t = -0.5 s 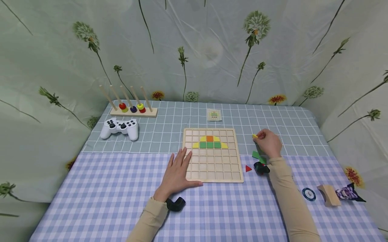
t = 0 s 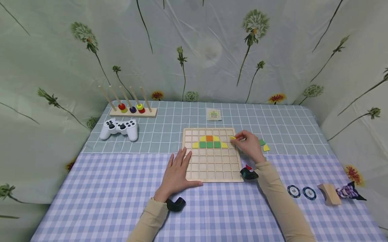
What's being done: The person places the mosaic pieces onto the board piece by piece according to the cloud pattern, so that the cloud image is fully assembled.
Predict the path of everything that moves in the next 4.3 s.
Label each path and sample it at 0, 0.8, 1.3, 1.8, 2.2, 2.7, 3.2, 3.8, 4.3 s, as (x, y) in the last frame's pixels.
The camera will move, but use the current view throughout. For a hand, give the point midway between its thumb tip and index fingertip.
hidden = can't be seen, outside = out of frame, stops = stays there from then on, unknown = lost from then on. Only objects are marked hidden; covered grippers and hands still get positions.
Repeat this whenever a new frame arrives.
yellow quarter-circle tile: (233, 138) (197, 150) stops
green square tile: (256, 154) (256, 154) (256, 154) (256, 154) (256, 154) (256, 154) (256, 153) (241, 150) (212, 152)
right hand: (233, 140) (196, 150) (195, 151) (199, 153) (227, 148) (253, 152) (255, 155) (240, 152) (213, 152)

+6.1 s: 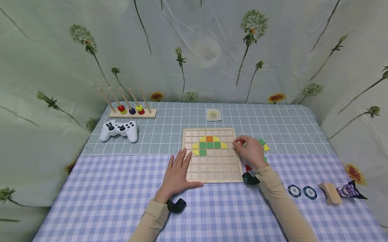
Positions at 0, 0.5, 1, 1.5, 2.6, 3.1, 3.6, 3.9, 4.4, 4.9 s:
green square tile: (262, 142) (261, 141) (260, 142) (257, 144) (213, 151) stops
right hand: (233, 144) (257, 142) (260, 143) (257, 145) (213, 152) (209, 152) (209, 152) (212, 153) (242, 151) (261, 160)

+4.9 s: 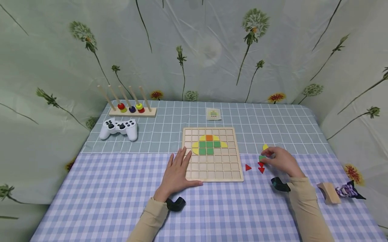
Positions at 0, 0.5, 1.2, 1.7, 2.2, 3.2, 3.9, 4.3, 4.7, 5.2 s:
green square tile: (263, 158) (262, 159) (257, 157) (232, 151) (218, 151) stops
right hand: (261, 160) (261, 161) (256, 157) (229, 152) (216, 150) (216, 151) (246, 145) (262, 146) (263, 150) (263, 154)

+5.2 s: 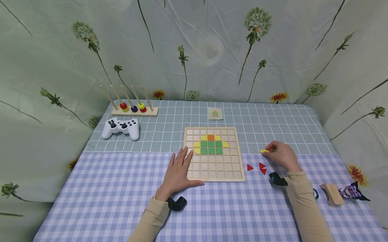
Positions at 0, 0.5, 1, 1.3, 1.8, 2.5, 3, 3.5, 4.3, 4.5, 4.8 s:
yellow quarter-circle tile: (264, 151) (258, 150) (239, 147) (230, 150) (226, 151) stops
red triangle tile: (250, 167) (250, 167) (250, 167) (250, 167) (250, 167) (250, 167) (250, 167) (250, 167) (249, 163) (248, 162) (245, 156)
right hand: (265, 154) (255, 151) (238, 148) (230, 149) (228, 150) (227, 150) (232, 150) (249, 162) (247, 166) (246, 165) (243, 158)

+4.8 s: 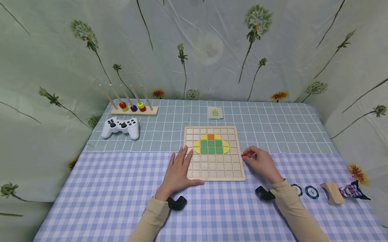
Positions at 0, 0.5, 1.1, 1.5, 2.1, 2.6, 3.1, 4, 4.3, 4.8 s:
red triangle tile: (245, 155) (220, 155) (205, 158) stops
red triangle tile: (262, 165) (262, 165) (262, 165) (262, 165) (262, 165) (262, 165) (260, 164) (256, 162) (240, 160) (216, 159)
right hand: (243, 157) (219, 157) (203, 158) (202, 158) (203, 159) (224, 160) (258, 162) (255, 165) (240, 162) (215, 160)

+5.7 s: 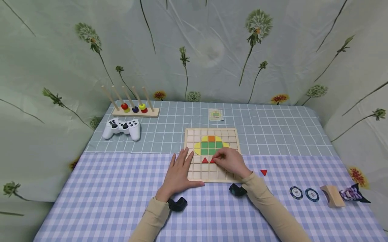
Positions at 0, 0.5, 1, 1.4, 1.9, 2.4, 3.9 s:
red triangle tile: (264, 172) (264, 172) (264, 171) (264, 171) (264, 173) (261, 172) (221, 161)
right hand: (212, 161) (227, 162) (254, 166) (260, 173) (263, 176) (259, 175) (219, 160)

